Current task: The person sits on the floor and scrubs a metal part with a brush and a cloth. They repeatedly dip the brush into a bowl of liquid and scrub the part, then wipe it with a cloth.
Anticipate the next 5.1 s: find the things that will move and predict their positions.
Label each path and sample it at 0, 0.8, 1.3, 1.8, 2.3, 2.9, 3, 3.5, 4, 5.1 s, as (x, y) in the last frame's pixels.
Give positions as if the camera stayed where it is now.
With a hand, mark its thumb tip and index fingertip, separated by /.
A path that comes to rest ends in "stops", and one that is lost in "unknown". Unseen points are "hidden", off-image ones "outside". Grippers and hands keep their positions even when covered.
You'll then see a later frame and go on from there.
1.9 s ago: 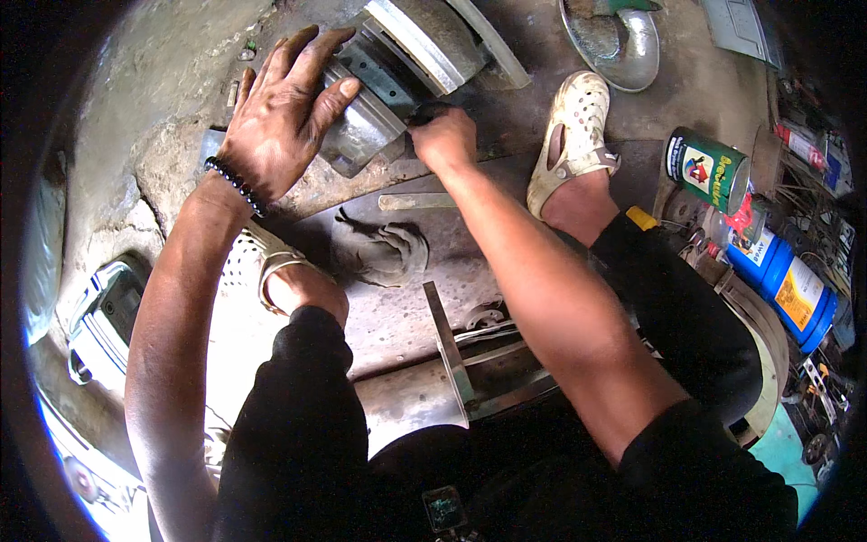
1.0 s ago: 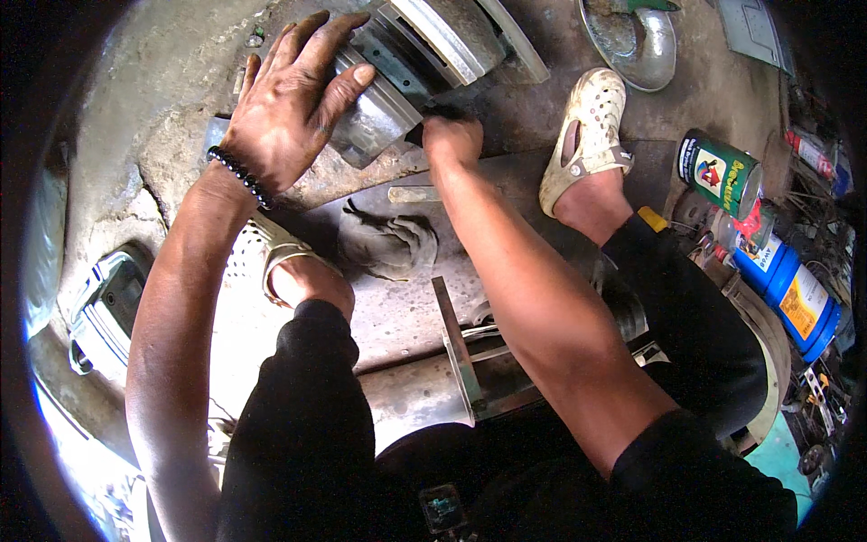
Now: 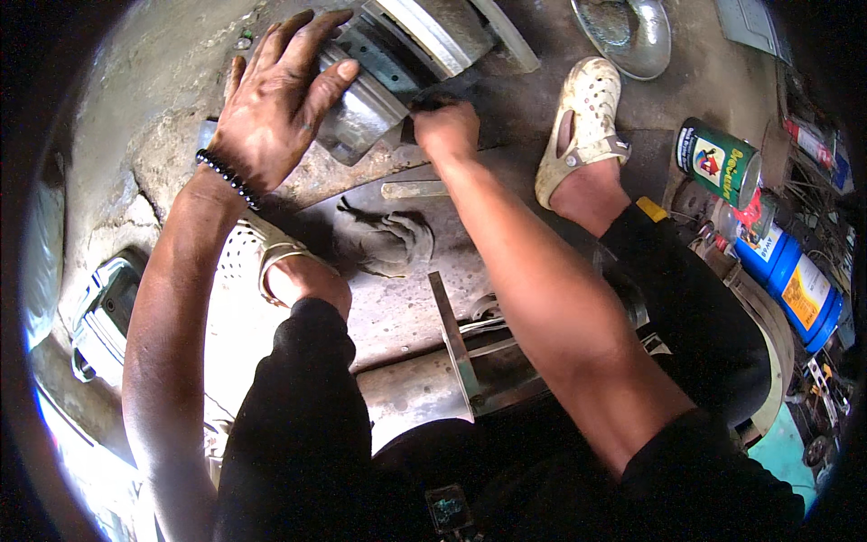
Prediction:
dark sandpaper piece: (425, 107) (421, 110) (427, 96) (428, 103) (430, 99) (432, 95) (433, 95) (436, 95) (440, 96) (431, 97)
right hand: (409, 112)/(425, 108) (409, 109)/(421, 107) (418, 114)/(431, 108) (408, 111)/(422, 110) (412, 116)/(426, 112) (408, 114)/(437, 114) (408, 112)/(431, 114) (410, 117)/(447, 117) (402, 112)/(428, 118) (404, 116)/(435, 120)

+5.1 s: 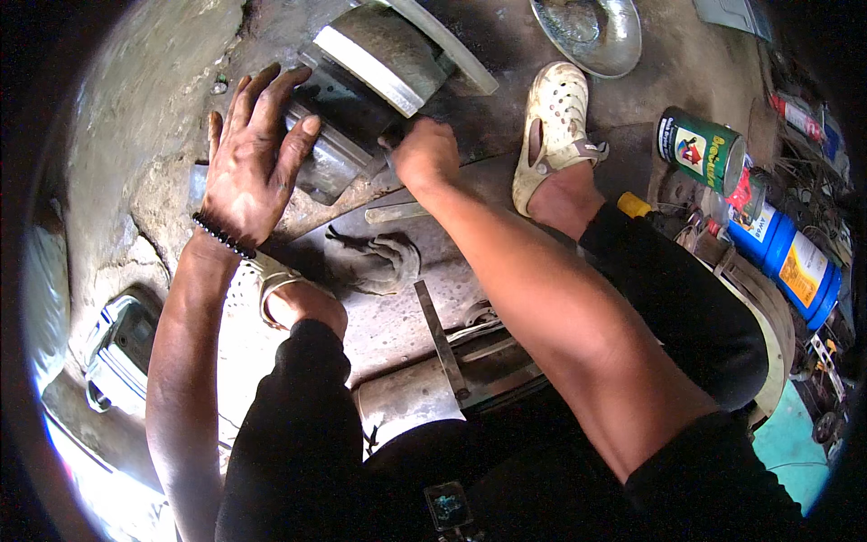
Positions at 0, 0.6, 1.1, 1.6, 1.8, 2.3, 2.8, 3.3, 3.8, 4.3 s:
dirty gray cloth: (374, 260) (374, 260) (374, 260) (374, 260) (374, 260) (374, 260) (374, 260) (374, 260) (374, 260) (384, 219)
right hand: (381, 140)/(412, 139) (384, 139)/(399, 144) (376, 139)/(398, 145) (382, 144)/(407, 149) (382, 144)/(403, 151) (381, 136)/(392, 157) (381, 144)/(389, 155) (394, 145)/(410, 158) (391, 252)/(381, 205) (405, 219)/(399, 179)

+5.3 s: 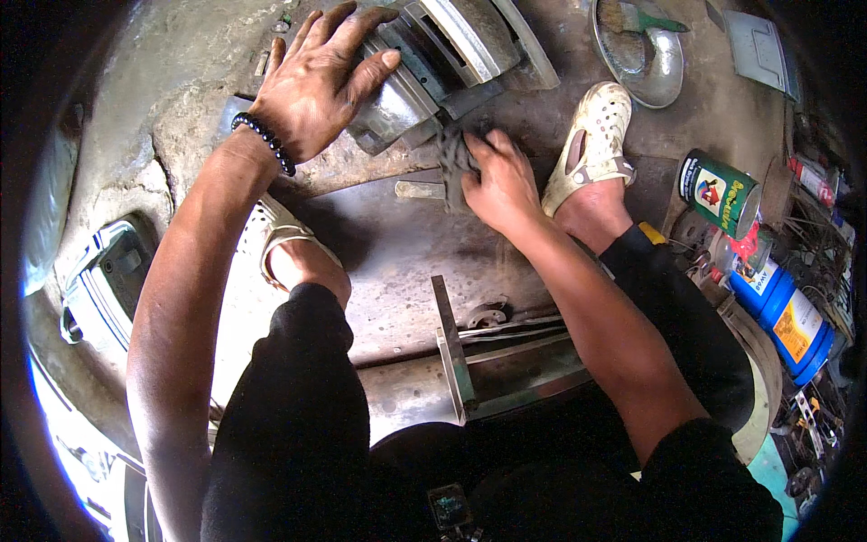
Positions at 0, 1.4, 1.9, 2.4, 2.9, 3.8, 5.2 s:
dirty gray cloth: (455, 165) (444, 133) (449, 152) (428, 149) (425, 148) (424, 154) (422, 160)
right hand: (470, 169)/(468, 134) (458, 143)/(428, 117) (460, 175)/(465, 153) (430, 163)/(441, 123) (429, 158)/(440, 113) stops

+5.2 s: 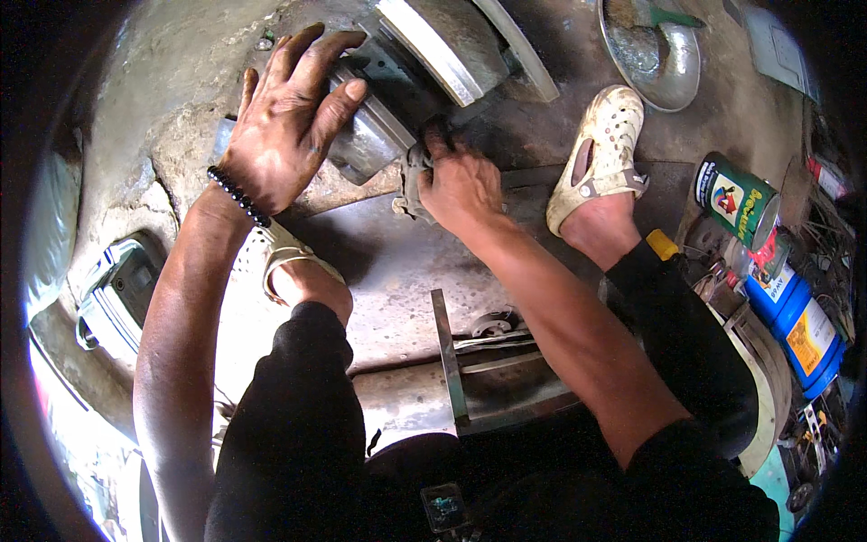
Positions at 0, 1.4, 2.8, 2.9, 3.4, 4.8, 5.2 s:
dark sandpaper piece: hidden hidden (469, 122) (460, 122) (472, 138) (452, 125) (452, 128)
dirty gray cloth: (416, 179) (411, 237) (418, 258) stops
right hand: (431, 171)/(435, 125) (428, 256)/(419, 205) (471, 181)/(464, 154) (451, 164)/(439, 133) (476, 154)/(474, 117) (454, 153)/(435, 123) (459, 153)/(434, 122)

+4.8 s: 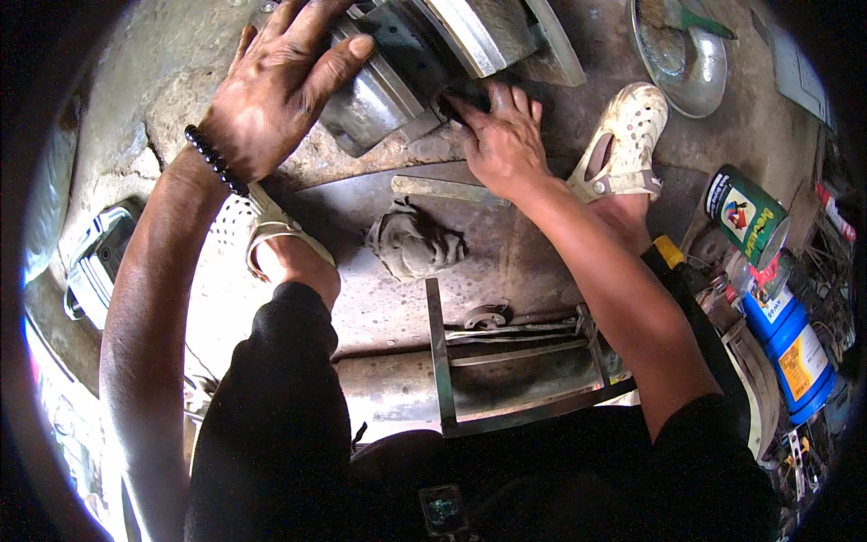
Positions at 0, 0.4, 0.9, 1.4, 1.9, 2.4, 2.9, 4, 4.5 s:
dark sandpaper piece: (463, 103) (463, 106) (469, 102) (469, 108) (468, 104) (449, 115) (458, 109) (465, 101) (460, 109)

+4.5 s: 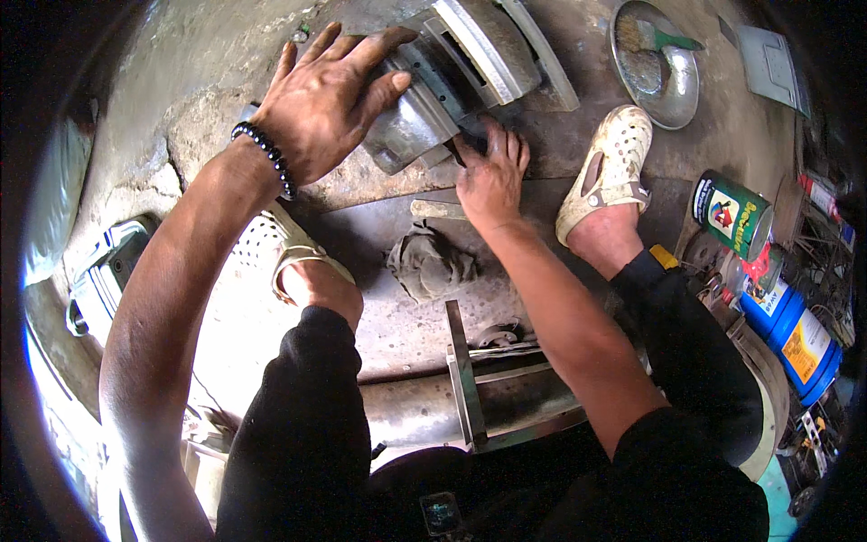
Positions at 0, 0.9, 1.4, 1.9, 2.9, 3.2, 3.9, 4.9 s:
left hand: (399, 87)/(397, 37) (412, 83)/(404, 40) (408, 92)/(414, 40) (398, 110)/(410, 56) (398, 92)/(398, 45) (400, 95)/(403, 51) (392, 97)/(396, 51) (401, 93)/(401, 50)
right hand: (467, 165)/(455, 135) (489, 202)/(462, 156) (510, 360)/(485, 323) (485, 374)/(463, 332) (491, 250)/(469, 208) (468, 176)/(454, 144) (458, 180)/(454, 150) (465, 168)/(453, 147)

